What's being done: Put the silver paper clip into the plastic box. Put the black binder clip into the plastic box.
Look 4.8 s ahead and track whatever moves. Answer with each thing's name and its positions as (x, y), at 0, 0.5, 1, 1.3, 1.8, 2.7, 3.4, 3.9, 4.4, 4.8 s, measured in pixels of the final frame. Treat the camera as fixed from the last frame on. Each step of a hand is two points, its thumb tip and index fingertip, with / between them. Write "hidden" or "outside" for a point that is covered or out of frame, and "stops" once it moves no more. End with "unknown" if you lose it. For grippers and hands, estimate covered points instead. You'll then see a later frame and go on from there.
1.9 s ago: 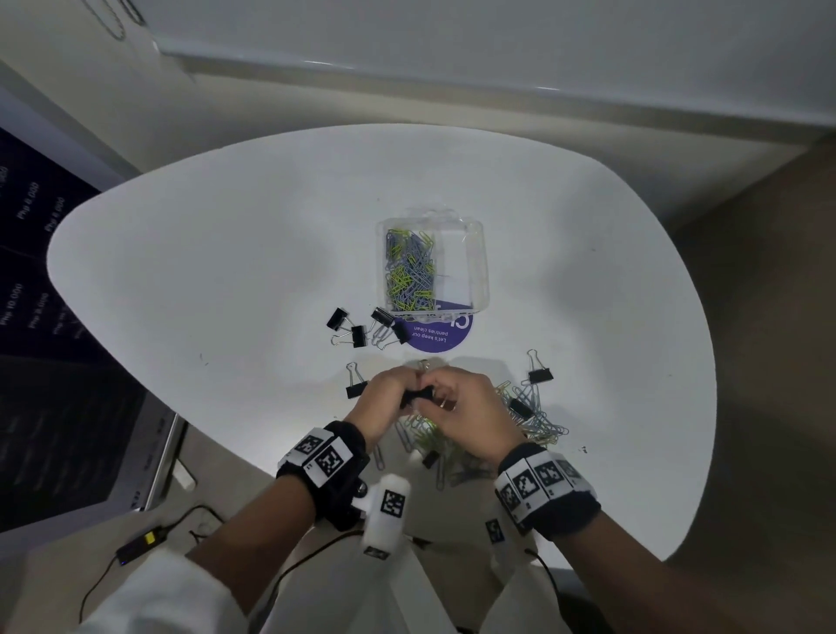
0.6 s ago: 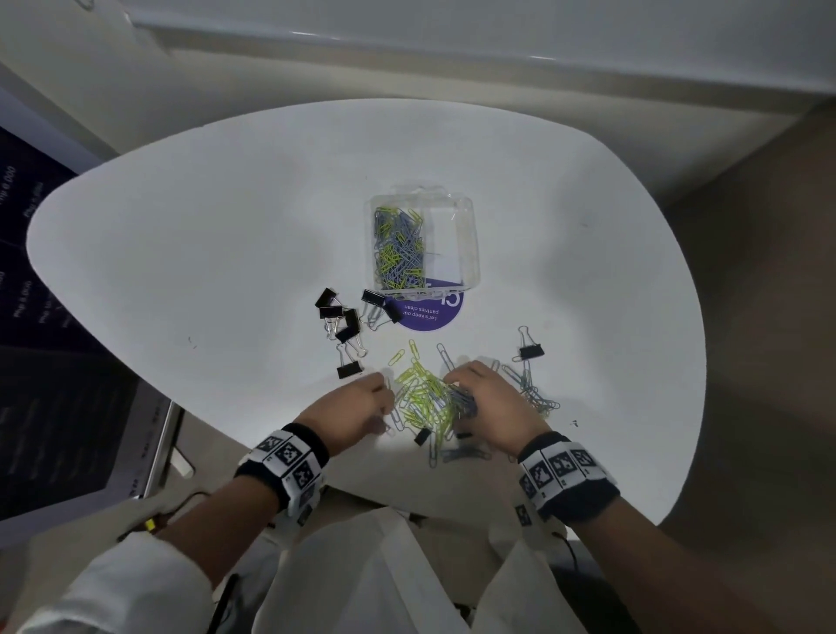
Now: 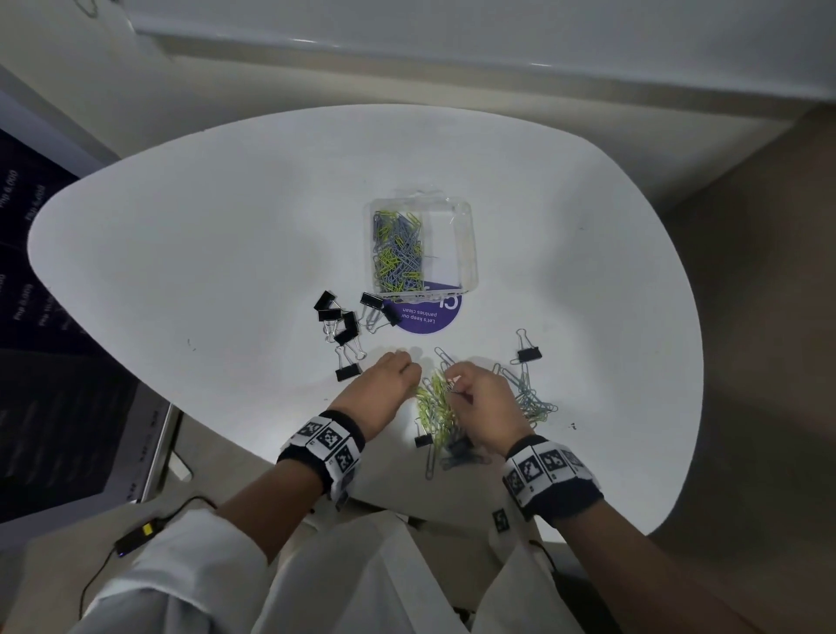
black binder clip: (458, 447) (458, 447) (458, 447) (458, 447) (458, 447) (458, 447) (458, 447) (458, 447) (458, 447) (461, 423)
bunch of yellow and silver paper clips: (417, 386) (408, 376) (415, 384) (413, 386) (405, 380) hidden (382, 253) hidden hidden hidden
bunch of yellow and silver paper clips: (448, 390) (461, 385) (454, 388) (455, 386) (464, 383) (453, 385) (425, 268) hidden hidden hidden
left hand: (409, 388)/(411, 384) (409, 367)/(420, 364) (419, 380)/(417, 378) (412, 388)/(408, 383) (407, 363)/(417, 366) (405, 375)/(401, 377) (380, 229)/(384, 251) (385, 289)/(395, 282) (450, 437)/(459, 412) (453, 428)/(456, 413)
right hand: (452, 396)/(444, 377) (464, 367)/(451, 363) (439, 401)/(449, 383) (446, 387)/(448, 388) (468, 373)/(451, 371) (440, 384)/(443, 387) (420, 246)/(416, 253) (415, 251)/(401, 229) (511, 358)/(516, 330) (510, 364)/(505, 348)

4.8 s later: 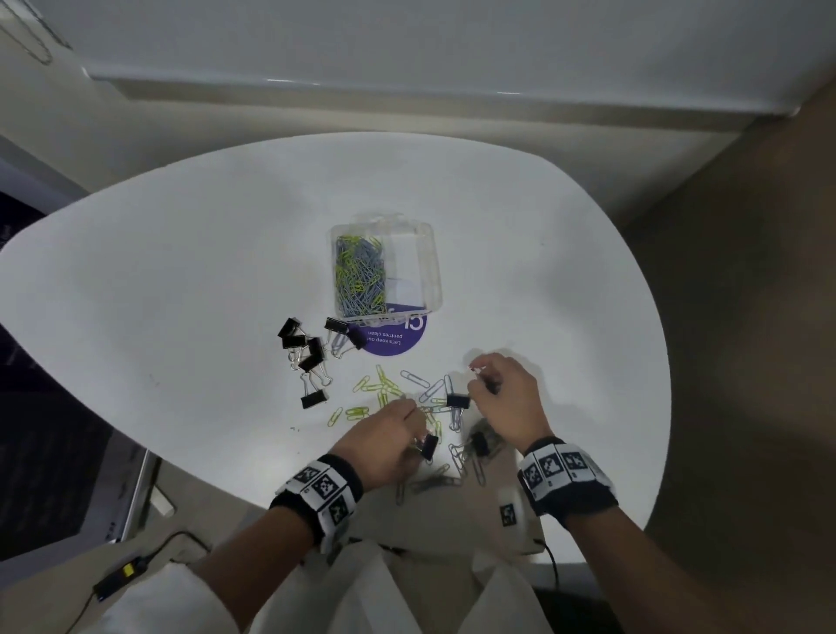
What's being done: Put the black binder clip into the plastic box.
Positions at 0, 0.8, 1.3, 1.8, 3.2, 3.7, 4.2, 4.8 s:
black binder clip: (489, 382) (475, 408) (438, 375) (419, 383) (409, 408) (408, 378) (404, 372) (426, 382)
black binder clip: (457, 401) (455, 405) (403, 373) (375, 367) (388, 392) (373, 375) hidden hidden
black binder clip: (428, 446) (293, 366) (285, 373) stops
left hand: (419, 451)/(422, 436) (280, 351)/(292, 347) (380, 384)/(380, 363) (366, 377)/(371, 352) (391, 407)/(385, 412) (389, 389)/(386, 394) (406, 387)/(390, 386) (410, 418)/(398, 415)
right hand: (474, 383)/(470, 367) (443, 416)/(460, 406) (412, 378)/(410, 369) (406, 358)/(390, 363) (420, 401)/(420, 404) (423, 389)/(423, 387) (413, 384)/(430, 389) (438, 383)/(431, 372)

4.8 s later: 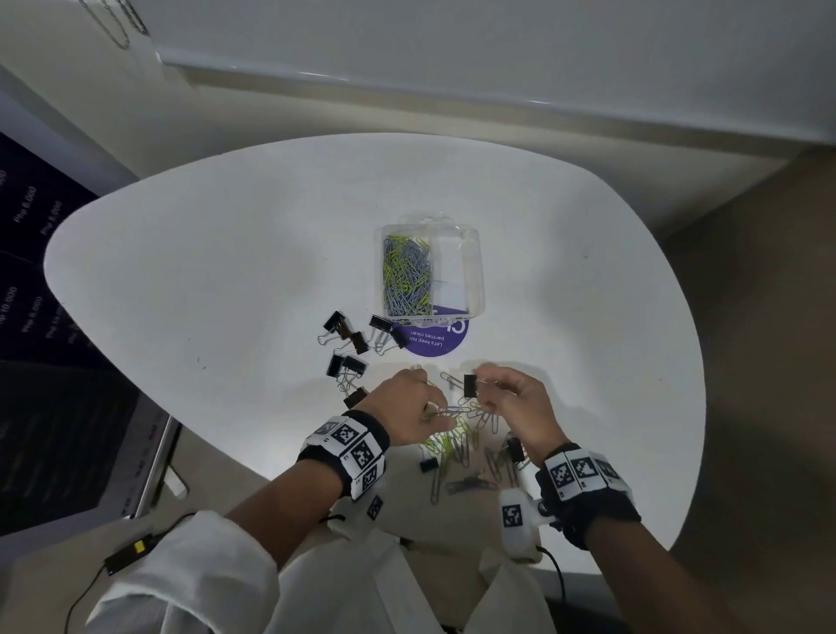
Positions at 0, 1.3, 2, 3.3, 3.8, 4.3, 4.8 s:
black binder clip: (470, 386) (375, 368) stops
bunch of yellow and silver paper clips: hidden (432, 427) (435, 406) (417, 402) (421, 404) (416, 406) (410, 407)
bunch of yellow and silver paper clips: hidden (492, 426) (466, 414) (479, 421) (472, 426) (482, 414) (491, 417)
left hand: (454, 420)/(439, 415) (425, 441)/(441, 394) (433, 402)/(433, 399) (425, 375)/(428, 388) (426, 369)/(423, 389) (420, 407)/(413, 394) (414, 408)/(413, 403)
right hand: (482, 387)/(475, 376) (483, 440)/(497, 404) (472, 419)/(460, 419) (486, 403)/(467, 411) (460, 436)/(467, 421) (471, 413)/(475, 413) (490, 399)/(489, 405)

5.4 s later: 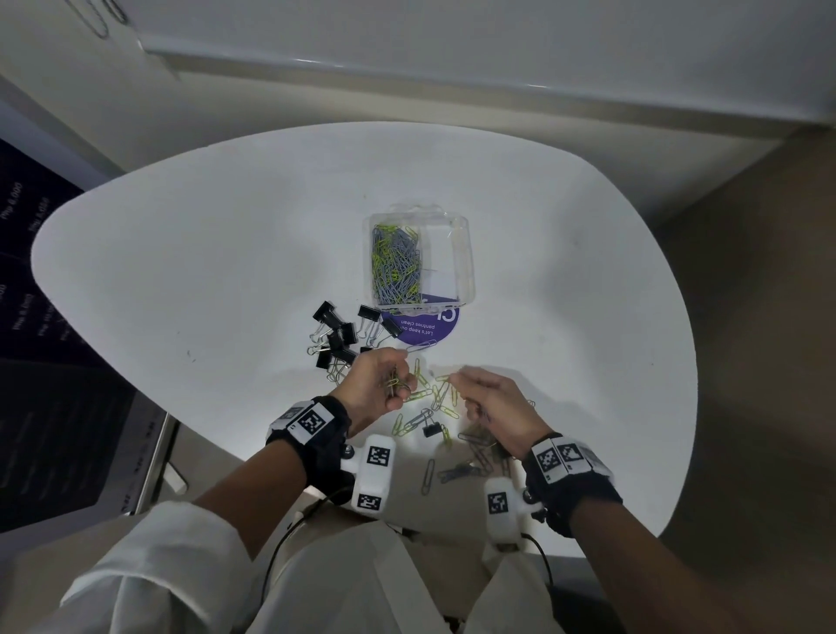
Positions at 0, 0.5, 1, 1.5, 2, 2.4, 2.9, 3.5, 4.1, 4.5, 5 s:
bunch of yellow and silver paper clips: (396, 382) (394, 381) (393, 381) (392, 381) (390, 367) (388, 356) (386, 341) (372, 264) hidden hidden hidden
bunch of yellow and silver paper clips: (470, 401) (466, 397) (462, 393) (471, 405) (471, 406) (470, 408) (469, 410) (405, 257) hidden hidden hidden
left hand: (409, 360)/(402, 376) (418, 405)/(412, 380) (409, 395)/(404, 382) (397, 358)/(407, 370) (387, 408)/(382, 393) (389, 395)/(384, 394) (392, 324)/(400, 325) (350, 235)/(372, 242) (348, 309)/(355, 303) (220, 276)/(227, 243) (257, 310)/(276, 302)
right hand: (453, 378)/(449, 381) (429, 404)/(447, 376) (442, 397)/(449, 391) (465, 381)/(470, 377) (435, 389)/(448, 381) (444, 386)/(446, 392) (459, 385)/(454, 380) (404, 243)/(393, 240) (407, 271)/(389, 259) (479, 350)/(462, 335) (464, 383)/(451, 370)

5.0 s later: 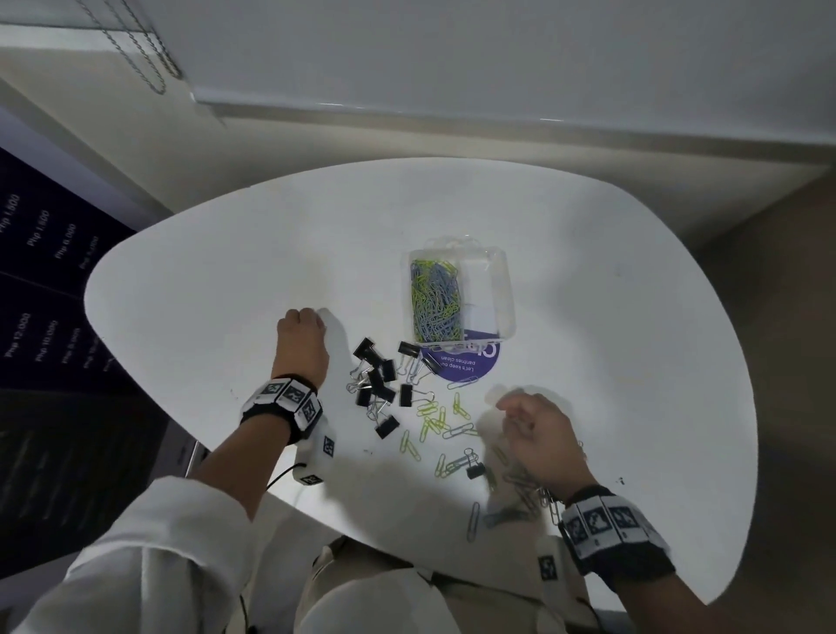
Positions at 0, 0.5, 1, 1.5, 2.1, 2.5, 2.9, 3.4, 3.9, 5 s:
black binder clip: (406, 395) (406, 395) (406, 395) (406, 395) (426, 387) stops
bunch of yellow and silver paper clips: hidden hidden hidden hidden (464, 442) (478, 441) (465, 431) (447, 425) (450, 428) hidden
bunch of yellow and silver paper clips: hidden hidden hidden hidden (514, 448) (507, 446) (513, 431) (526, 435) (531, 437) (525, 425)
left hand: (299, 349)/(317, 340) (455, 430)/(463, 426) (416, 439)/(423, 425) (433, 451)/(447, 421) (451, 447)/(451, 412) (446, 461)/(464, 441) (455, 431)/(460, 430) (453, 405)/(460, 414) (464, 405)/(473, 410) (458, 348)/(461, 367)
right hand: (511, 424)/(497, 411) (524, 444)/(526, 416) (521, 446)/(523, 423) (486, 415)/(471, 381) (525, 466)/(525, 419) (510, 455)/(501, 444) (512, 440)/(506, 427) (522, 420)/(509, 419) (513, 403)/(514, 408) (507, 425)/(512, 432)

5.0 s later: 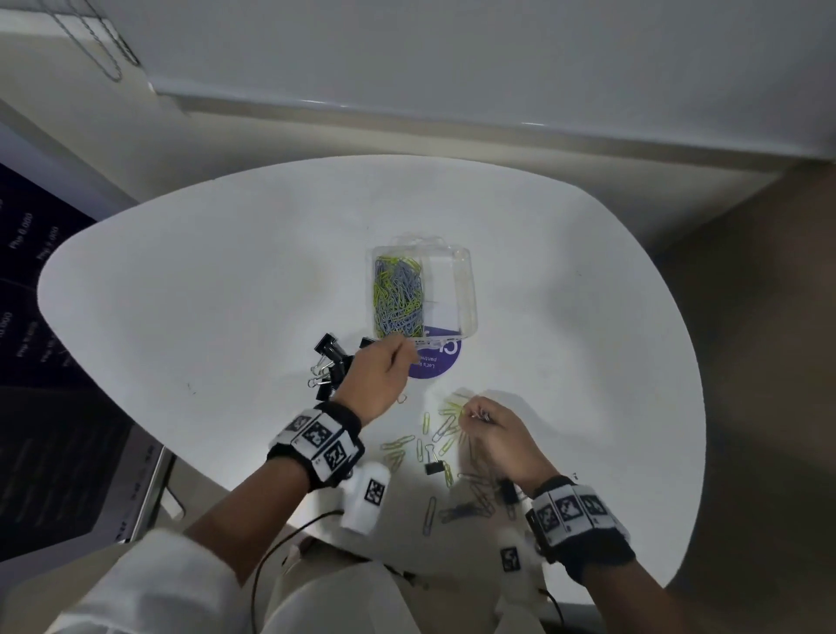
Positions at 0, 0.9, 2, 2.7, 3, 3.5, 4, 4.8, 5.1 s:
black binder clip: (507, 492) (507, 492) (507, 493) (496, 453) (474, 438) (473, 431) (466, 442) (374, 409) (372, 411)
small black binder clip: (435, 467) (435, 467) (435, 467) (432, 459) (418, 475) hidden hidden hidden hidden
bunch of yellow and silver paper clips: (478, 418) (399, 279) hidden hidden hidden hidden hidden hidden hidden
left hand: (411, 342)/(415, 361) (378, 291)/(388, 279) (428, 471)/(425, 444) (432, 457)/(443, 449) (403, 457)/(420, 452) (425, 503)/(422, 483) (393, 497)/(398, 478) (354, 372)/(364, 366) (358, 372)/(364, 371)
right hand: (461, 419)/(465, 425) (398, 279)/(390, 266) (494, 490)/(491, 452) (488, 465)/(499, 457) (472, 455)/(475, 440) (460, 446)/(472, 430) (455, 455)/(465, 441) (379, 425)/(382, 398) (452, 451)/(448, 413)

